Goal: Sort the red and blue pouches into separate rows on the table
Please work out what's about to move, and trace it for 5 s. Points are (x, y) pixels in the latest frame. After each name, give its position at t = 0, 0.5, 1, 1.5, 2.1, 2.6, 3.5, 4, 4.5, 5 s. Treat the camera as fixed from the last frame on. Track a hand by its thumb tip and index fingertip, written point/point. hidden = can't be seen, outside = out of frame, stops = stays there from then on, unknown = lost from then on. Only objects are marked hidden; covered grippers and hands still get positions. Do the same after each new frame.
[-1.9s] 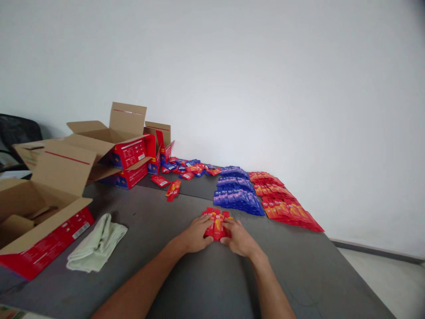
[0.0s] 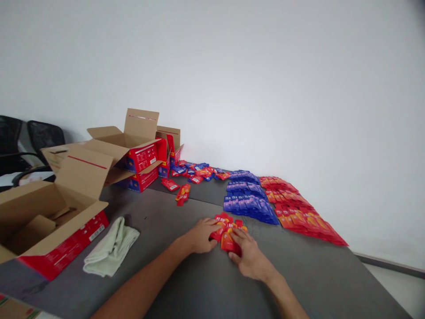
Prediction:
red pouch: (183, 193) (183, 193) (183, 193) (184, 193) (204, 209) (213, 226) (213, 229) (212, 231) (214, 228) (208, 244)
left hand: (216, 244)/(226, 227) (226, 253)/(226, 236) (198, 209)/(197, 202) (183, 201)/(186, 197) (194, 212)/(198, 211) (218, 225)/(217, 221) (212, 218)/(213, 223) (212, 217)/(210, 225) (210, 218)/(212, 222) (217, 228)/(216, 230)
right hand: (233, 253)/(230, 232) (235, 255)/(231, 233) (210, 222)/(207, 212) (202, 221)/(198, 213) (221, 224)/(219, 214) (225, 230)/(219, 227) (221, 234)/(213, 224) (219, 232)/(215, 226) (219, 229)/(216, 227) (219, 229)/(222, 230)

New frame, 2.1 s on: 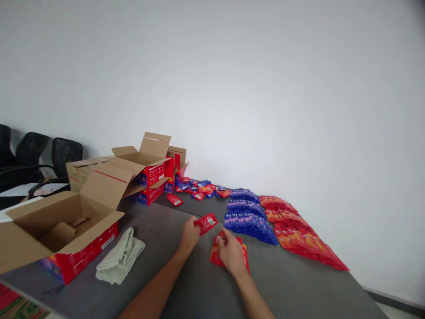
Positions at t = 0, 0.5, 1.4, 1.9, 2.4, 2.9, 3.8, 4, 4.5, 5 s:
red pouch: (206, 223) (214, 239) (213, 241) (212, 243) (214, 241) (207, 255) (212, 240) (209, 241) (210, 252) (211, 242)
left hand: (197, 226)/(200, 225) (219, 238)/(218, 233) (213, 229)/(214, 235) (214, 229)/(211, 237) (211, 229)/(214, 234) (217, 239)/(216, 241) (210, 223)/(211, 236) (215, 228)/(216, 233) (215, 232)/(211, 235) (215, 238)/(212, 229)
right hand: (221, 237)/(220, 228) (225, 241)/(219, 238) (221, 244)/(214, 235) (219, 243)/(216, 237) (219, 240)/(217, 239) (219, 240)/(222, 241) (221, 247)/(216, 247) (223, 253)/(215, 246) (218, 244)/(219, 251) (235, 239)/(231, 234)

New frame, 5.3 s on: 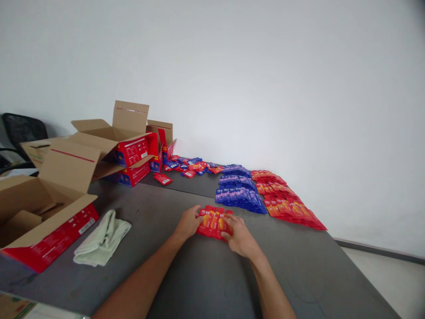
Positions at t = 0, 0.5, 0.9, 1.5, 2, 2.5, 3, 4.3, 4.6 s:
red pouch: (162, 178) (162, 178) (162, 178) (162, 178) (162, 178) (159, 175) (176, 176) (162, 200) (168, 211)
red pouch: hidden (188, 174) (188, 174) (188, 174) (188, 174) (187, 173) (193, 174) (180, 196) (183, 202)
red pouch: hidden hidden hidden hidden hidden hidden (198, 164) (194, 186) (194, 186)
left hand: (203, 218)/(204, 208) (200, 236)/(212, 219) (209, 238)/(215, 225) (211, 241)/(216, 217) (178, 203)/(180, 191) (176, 182)/(173, 178) (188, 176)/(189, 166) (174, 209)/(176, 199) (167, 218)/(170, 208)
right hand: (225, 233)/(222, 218) (223, 241)/(219, 221) (220, 239)/(218, 221) (221, 232)/(220, 216) (189, 201)/(188, 193) (189, 181)/(190, 173) (197, 175)/(200, 163) (184, 209)/(182, 194) (185, 221)/(180, 204)

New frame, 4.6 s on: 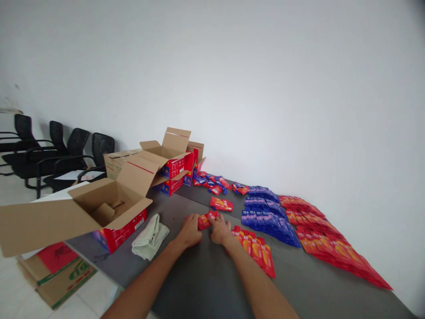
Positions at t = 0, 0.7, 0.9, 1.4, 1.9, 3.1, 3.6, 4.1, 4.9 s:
red pouch: (200, 223) (185, 239) (185, 239) (185, 239) (185, 239) (185, 239) (185, 239) (195, 236) (215, 230)
red pouch: (212, 217) (223, 226) (236, 234) (237, 242) (233, 234) (232, 240) (228, 235) stops
left hand: (199, 230)/(201, 221) (224, 232)/(224, 226) (241, 235)/(240, 229) (240, 221)/(236, 225) (234, 216)/(230, 225) (228, 238)/(236, 238) (217, 236)/(220, 232) unknown
right hand: (213, 236)/(208, 219) (237, 232)/(235, 227) (245, 233)/(240, 238) (246, 237)/(246, 248) (237, 243)/(237, 247) (241, 259)/(240, 241) (229, 246)/(226, 239) (201, 242)/(196, 240) (214, 237)/(216, 235)

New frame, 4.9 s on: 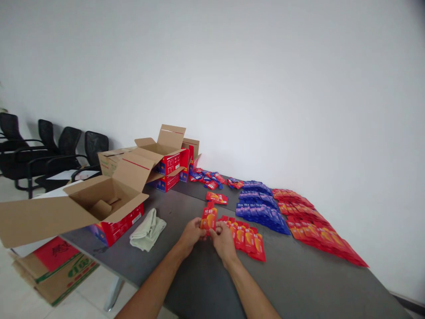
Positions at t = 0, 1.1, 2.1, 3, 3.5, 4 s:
red pouch: (209, 220) (220, 223) (242, 233) stops
red pouch: (216, 198) (216, 198) (216, 198) (220, 198) (227, 213) (243, 227)
left hand: (209, 231)/(207, 222) (229, 239)/(232, 227) (251, 243)/(252, 233) (216, 203)/(220, 201) (223, 210)/(225, 211) (240, 222)/(238, 227)
right hand: (209, 227)/(211, 226) (233, 244)/(235, 230) (256, 247)/(256, 234) (231, 216)/(229, 212) (241, 218)/(237, 216) (252, 229)/(254, 239)

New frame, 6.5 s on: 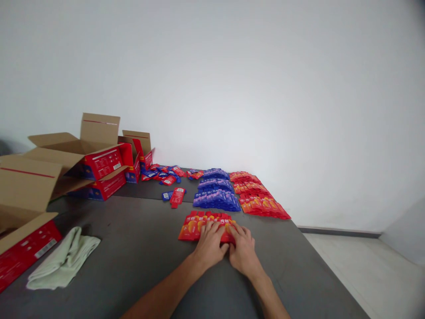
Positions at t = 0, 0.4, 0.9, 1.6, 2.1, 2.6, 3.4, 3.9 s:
red pouch: (177, 197) (177, 197) (176, 195) (180, 207) (183, 222) (188, 213) (200, 215) (216, 228)
left hand: (226, 245)/(227, 228) (188, 217)/(189, 212) (174, 202)/(171, 199) (176, 209)/(176, 203) (180, 202)/(182, 207) (188, 213)/(190, 214) (199, 225)/(199, 211) (212, 232)/(217, 224)
right hand: (235, 245)/(228, 226) (199, 217)/(197, 209) (187, 215)/(184, 210) (191, 217)/(186, 205) (186, 216)/(185, 214) unknown

